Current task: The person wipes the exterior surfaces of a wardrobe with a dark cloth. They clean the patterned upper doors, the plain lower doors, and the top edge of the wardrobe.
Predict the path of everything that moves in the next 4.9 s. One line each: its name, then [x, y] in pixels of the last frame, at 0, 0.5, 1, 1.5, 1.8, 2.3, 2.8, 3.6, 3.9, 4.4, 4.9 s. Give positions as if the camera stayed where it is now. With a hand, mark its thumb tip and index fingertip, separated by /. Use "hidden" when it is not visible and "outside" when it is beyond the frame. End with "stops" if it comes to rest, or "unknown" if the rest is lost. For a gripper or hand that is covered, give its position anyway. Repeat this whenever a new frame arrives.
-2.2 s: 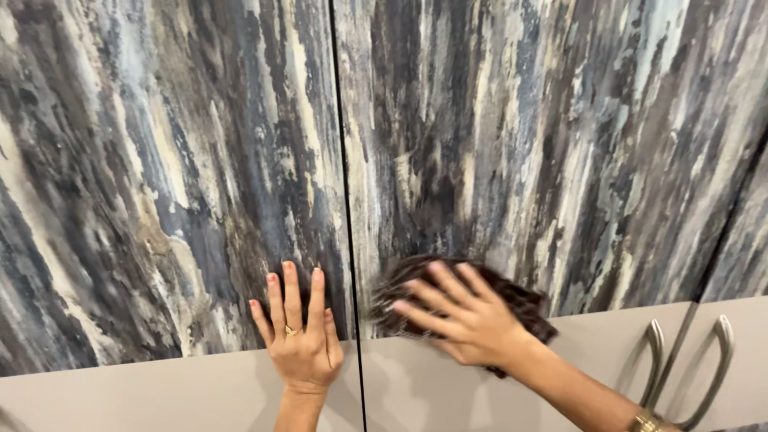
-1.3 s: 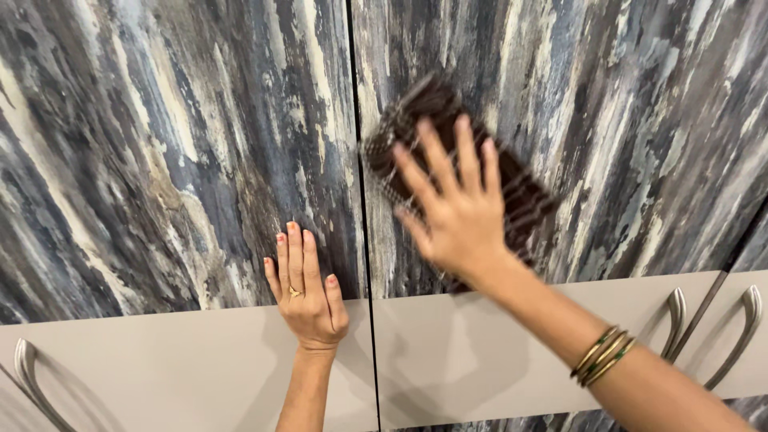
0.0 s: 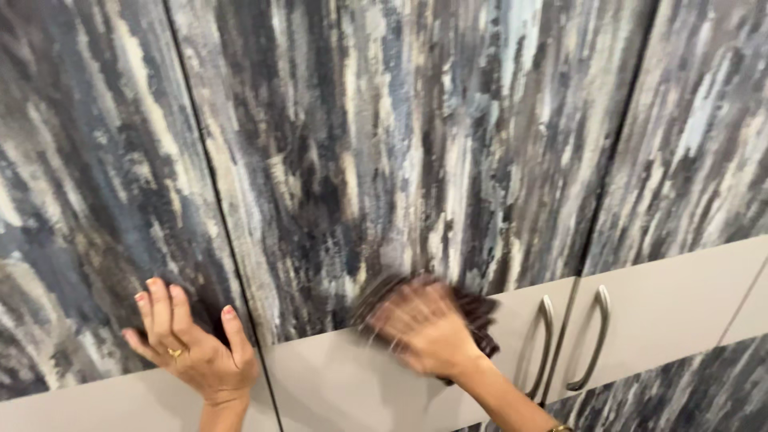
dark brown checked cloth: [426, 322] [511, 337] [579, 280] [576, 275] [558, 381] [547, 404] [562, 382] outside [550, 386] outside [503, 399]
left hand: [226, 308]/[179, 284] [436, 304]/[428, 260] [493, 324]/[497, 288] stops
right hand: [398, 330]/[393, 299] [484, 305]/[536, 283] [560, 285]/[564, 254] [572, 291]/[570, 263] [556, 372]/[553, 346] [546, 385]/[555, 354] [565, 362]/[555, 336] [542, 398]/[546, 368] [565, 363]/[584, 334] [497, 423]/[517, 383] [515, 401]/[522, 359]

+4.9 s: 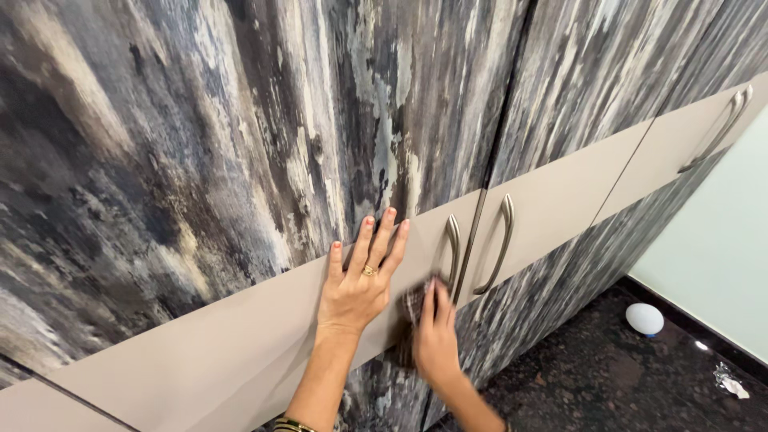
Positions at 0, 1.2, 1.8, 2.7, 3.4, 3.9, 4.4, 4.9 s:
dark brown checked cloth: [415, 324] [456, 341] [457, 327] [407, 252] [253, 344] [243, 393] [231, 380] [323, 314]
left hand: [377, 257]/[401, 220] [380, 259]/[402, 223] [378, 262]/[401, 223] [219, 359]/[171, 335] [167, 431]/[37, 394] outside/[64, 387] outside/[57, 392] outside/[50, 395]
right hand: [427, 322]/[432, 282] [475, 360]/[452, 324] [469, 335]/[452, 302] [362, 262]/[387, 217] [224, 383]/[175, 365] [226, 423]/outside [213, 392]/[160, 412] [303, 345]/[283, 317]

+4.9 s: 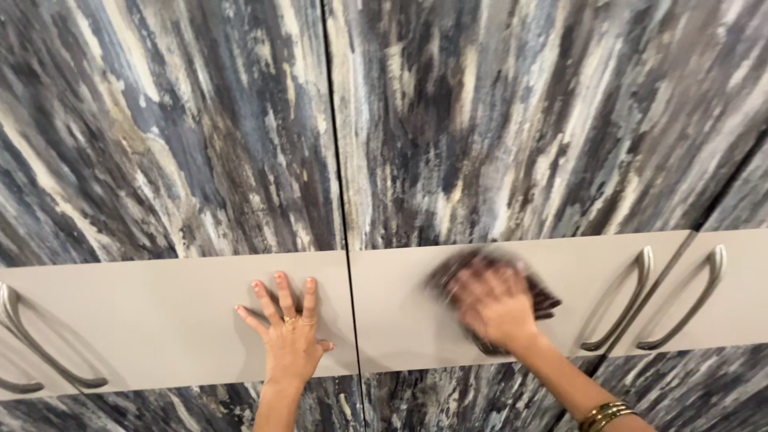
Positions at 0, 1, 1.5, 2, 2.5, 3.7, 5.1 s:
dark brown checked cloth: [492, 294] [592, 277] [649, 370] [608, 373] [591, 374] [579, 308] [456, 326]
left hand: [333, 345]/[311, 276] [515, 307]/[532, 271] [527, 297]/[537, 266] [524, 301]/[537, 271] [525, 299]/[538, 271] [520, 299]/[538, 272] [348, 360]/[330, 309]
right hand: [466, 314]/[462, 284] [569, 278]/[601, 248] [658, 374]/[660, 337] [611, 372]/[608, 336] [589, 367]/[604, 336] [545, 315]/[573, 295] [435, 333]/[412, 303]

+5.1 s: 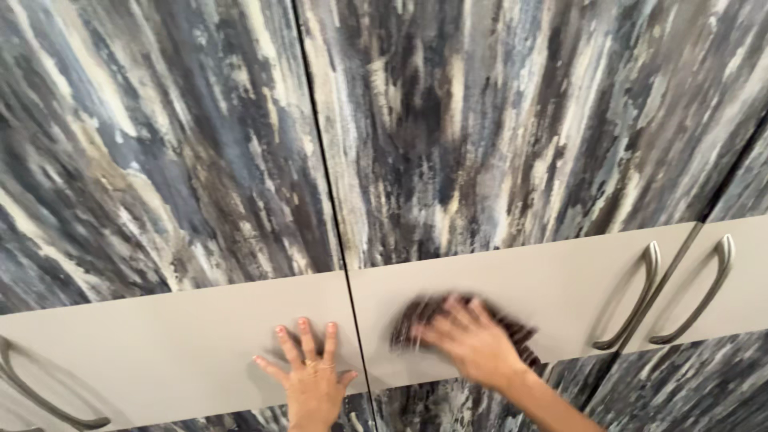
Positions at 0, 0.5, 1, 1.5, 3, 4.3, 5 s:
dark brown checked cloth: [462, 334] [432, 385] [420, 380] [510, 296] [584, 409] [616, 372] [454, 336]
left hand: [354, 375]/[332, 325] [316, 371]/[336, 327] [323, 379]/[336, 330] [334, 381]/[333, 328] [506, 350]/[527, 299] [507, 344]/[524, 300] outside/[412, 360]
right hand: [441, 343]/[416, 314] [420, 395]/[375, 395] [417, 378]/[373, 382] [479, 308]/[463, 289] [575, 415]/[545, 384] [627, 396]/[602, 367] [456, 359]/[431, 340]

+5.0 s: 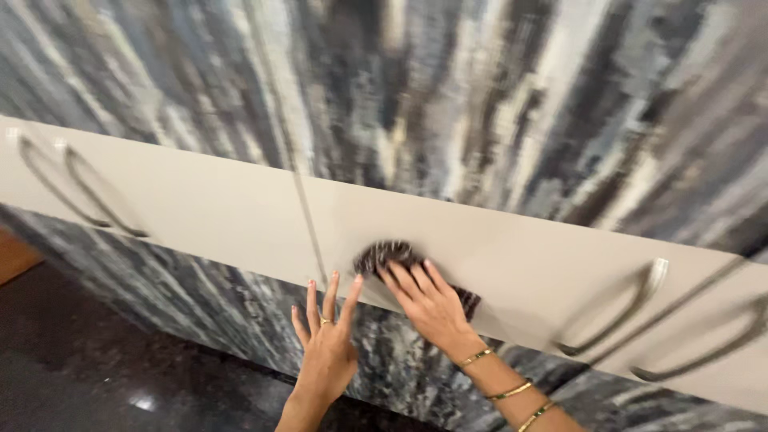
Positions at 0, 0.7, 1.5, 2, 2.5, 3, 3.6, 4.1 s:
dark brown checked cloth: [414, 276] [387, 205] [546, 270] [518, 364] [536, 368] [730, 308] [703, 295] [707, 418]
left hand: [338, 343]/[359, 279] [270, 325]/[302, 289] [362, 323]/[416, 305] [511, 335]/[517, 305] [566, 386]/[578, 375] [574, 329]/[616, 283] [500, 328]/[552, 283] [496, 307]/[546, 286]
right hand: [408, 296]/[387, 270] [379, 223]/[362, 186] [528, 258]/[555, 230] [510, 381]/[512, 346] [518, 390]/[514, 369] [711, 311]/outside [674, 310]/[698, 280] [718, 429]/[735, 387]

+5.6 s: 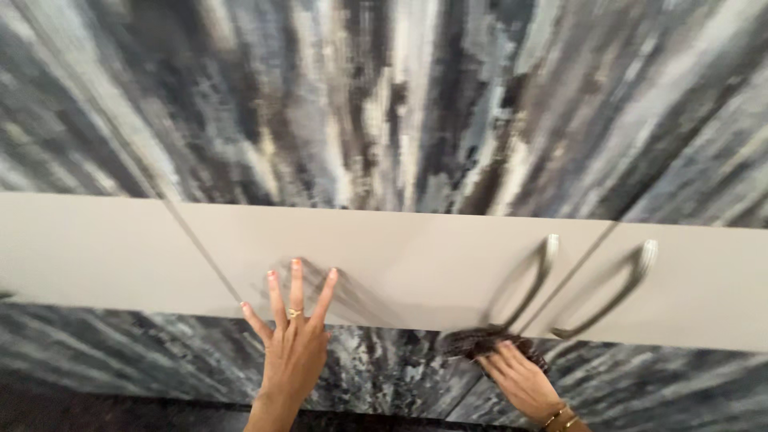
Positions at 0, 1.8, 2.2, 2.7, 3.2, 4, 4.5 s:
dark brown checked cloth: [492, 349] outside hidden hidden hidden hidden hidden
left hand: [320, 329]/[336, 272] outside outside unknown

